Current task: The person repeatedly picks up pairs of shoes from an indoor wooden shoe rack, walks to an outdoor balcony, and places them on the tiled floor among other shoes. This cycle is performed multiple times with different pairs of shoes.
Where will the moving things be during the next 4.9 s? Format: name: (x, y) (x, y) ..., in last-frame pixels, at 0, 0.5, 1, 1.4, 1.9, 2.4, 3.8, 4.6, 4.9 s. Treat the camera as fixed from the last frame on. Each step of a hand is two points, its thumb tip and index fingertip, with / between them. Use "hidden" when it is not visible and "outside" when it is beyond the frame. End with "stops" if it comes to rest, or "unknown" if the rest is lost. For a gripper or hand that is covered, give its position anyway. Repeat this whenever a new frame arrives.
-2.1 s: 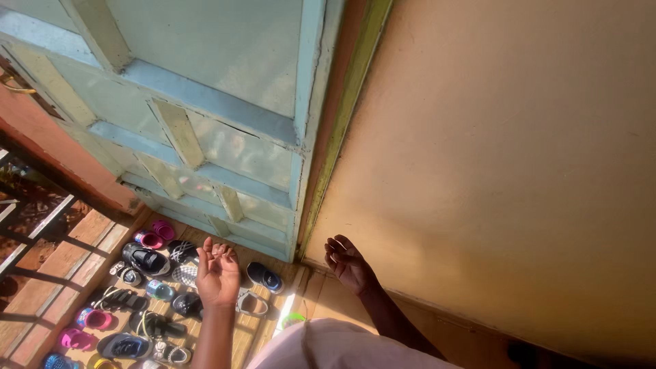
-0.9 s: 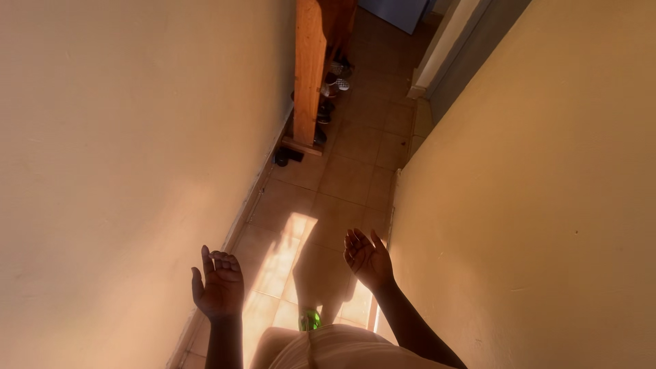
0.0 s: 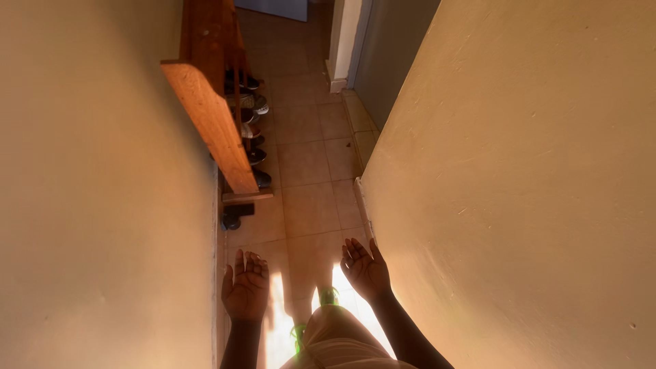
dark purple sneaker: hidden (237, 91) (237, 91) (237, 91) (237, 91) (237, 91) (237, 91) (239, 97) (267, 79)
left hand: (227, 263)/(239, 245) (263, 162)/(273, 150) (245, 88)/(255, 78) (236, 52)/(242, 44) (256, 20)/(263, 15) outside (265, 51)/(267, 52) (259, 101)/(260, 103) (277, 90)/(276, 93)
right hand: (371, 240)/(355, 240) (384, 164)/(369, 161) (350, 94)/(337, 93) (336, 71)/(323, 70) (342, 33)/(332, 32) (335, 7)/(326, 7) (283, 34)/(280, 38) (271, 70)/(269, 74) (276, 61)/(277, 63)

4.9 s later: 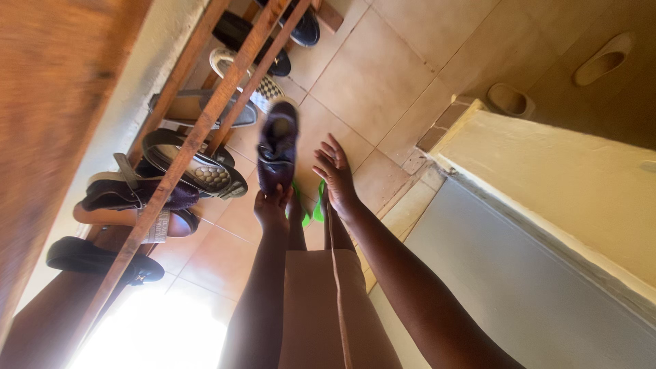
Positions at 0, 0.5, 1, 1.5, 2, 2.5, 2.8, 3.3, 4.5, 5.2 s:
dark purple sneaker: (278, 149) (355, 238) outside outside outside outside outside outside outside outside
left hand: (275, 187)/(273, 184) (310, 252)/(306, 242) outside outside outside outside outside outside outside outside
right hand: (319, 156)/(329, 137) (454, 247)/(448, 213) outside/(439, 368) outside outside outside outside outside outside outside

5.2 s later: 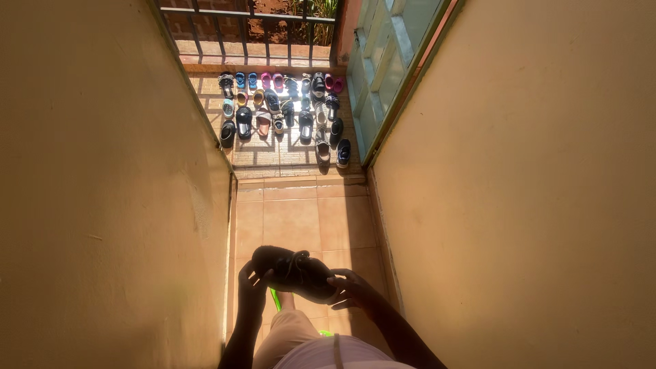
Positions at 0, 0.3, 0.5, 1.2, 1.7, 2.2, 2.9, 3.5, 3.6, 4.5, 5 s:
dark purple sneaker: (295, 274) (281, 214) (278, 184) (293, 118) (293, 104) (288, 97) (298, 142) (301, 151) (301, 146) (302, 136) (302, 136)
left hand: (272, 273)/(254, 260) (269, 212)/(250, 197) (270, 183)/(247, 163) (295, 129)/(287, 121) (288, 116)/(281, 104) (282, 105)/(277, 97) (293, 150)/(291, 149) (299, 158)/(296, 156) (297, 153)/(295, 153) (300, 51)/(302, 54) (302, 22)/(292, 27)
right hand: (331, 278)/(329, 275) (309, 224)/(309, 220) (302, 201)/(305, 193) (301, 142)/(314, 135) (297, 117)/(301, 117) (290, 111)/(296, 107) (299, 153)/(304, 153) (301, 156)/(304, 160) (303, 153)/(305, 158) (343, 77)/(343, 78) (351, 62)/(343, 64)

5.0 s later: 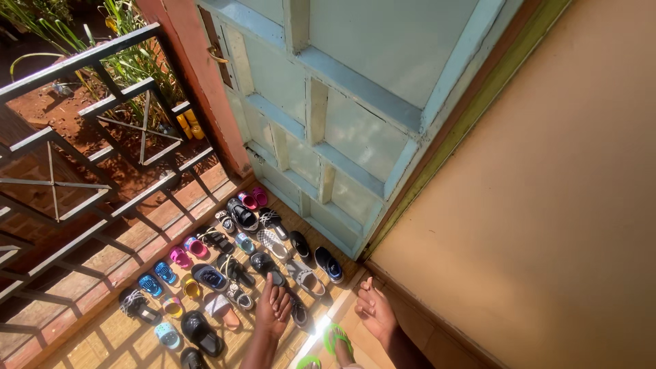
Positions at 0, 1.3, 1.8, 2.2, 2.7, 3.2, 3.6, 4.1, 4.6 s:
left hand: (267, 276)/(269, 302) outside outside outside outside outside outside outside outside
right hand: (372, 280)/(366, 290) outside outside outside outside outside outside unknown

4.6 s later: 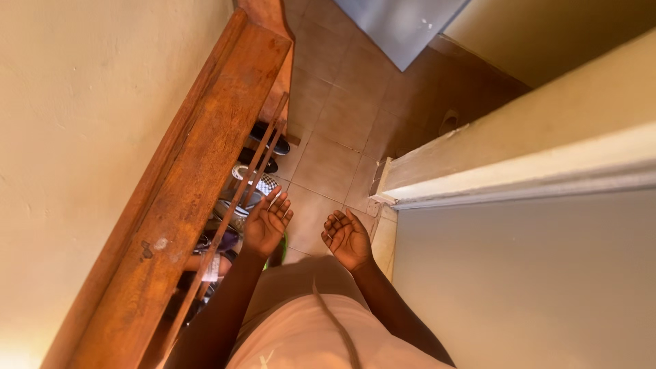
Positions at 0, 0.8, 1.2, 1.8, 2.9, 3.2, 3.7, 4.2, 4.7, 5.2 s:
olive green flat shoe: (232, 217) (232, 217) (232, 217) (245, 223) (302, 232) (321, 243) (298, 287) (321, 320) outside outside
left hand: (262, 200)/(278, 190) (286, 248)/(287, 237) (277, 244)/(276, 240) (251, 231)/(250, 235) (312, 256)/(312, 256) (319, 271)/(317, 267) (297, 325)/(277, 325) (360, 349)/outside outside outside
right hand: (349, 212)/(338, 216) (322, 194)/(316, 199) (305, 232)/(297, 237) (263, 220)/(267, 210) (308, 221)/(302, 211) (321, 211)/(314, 199) (294, 244)/(294, 238) (298, 279)/(297, 276) (320, 344)/(314, 339) outside

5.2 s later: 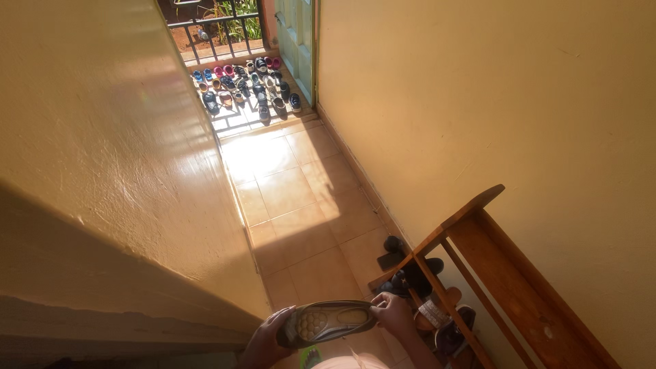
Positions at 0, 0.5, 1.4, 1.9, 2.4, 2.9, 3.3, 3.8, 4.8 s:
olive green flat shoe: (327, 323) (337, 249) (292, 119) (286, 87) (269, 52) (240, 36) (234, 24) (239, 41) (249, 93)
left hand: (297, 351)/(294, 305) (315, 277)/(307, 243) (269, 141)/(259, 122) (282, 111)/(274, 103) (276, 75)/(270, 77) (242, 56)/(241, 55) (235, 44)/(235, 42) (237, 56)/(236, 58) (248, 104)/(247, 107)
right hand: (370, 308)/(372, 305) (370, 243)/(374, 240) (316, 135)/(321, 139) (304, 105)/(310, 109) (285, 67)/(290, 72) (254, 54)/(258, 54) (247, 42)/(250, 42) (247, 51)/(249, 52) (258, 100)/(256, 105)

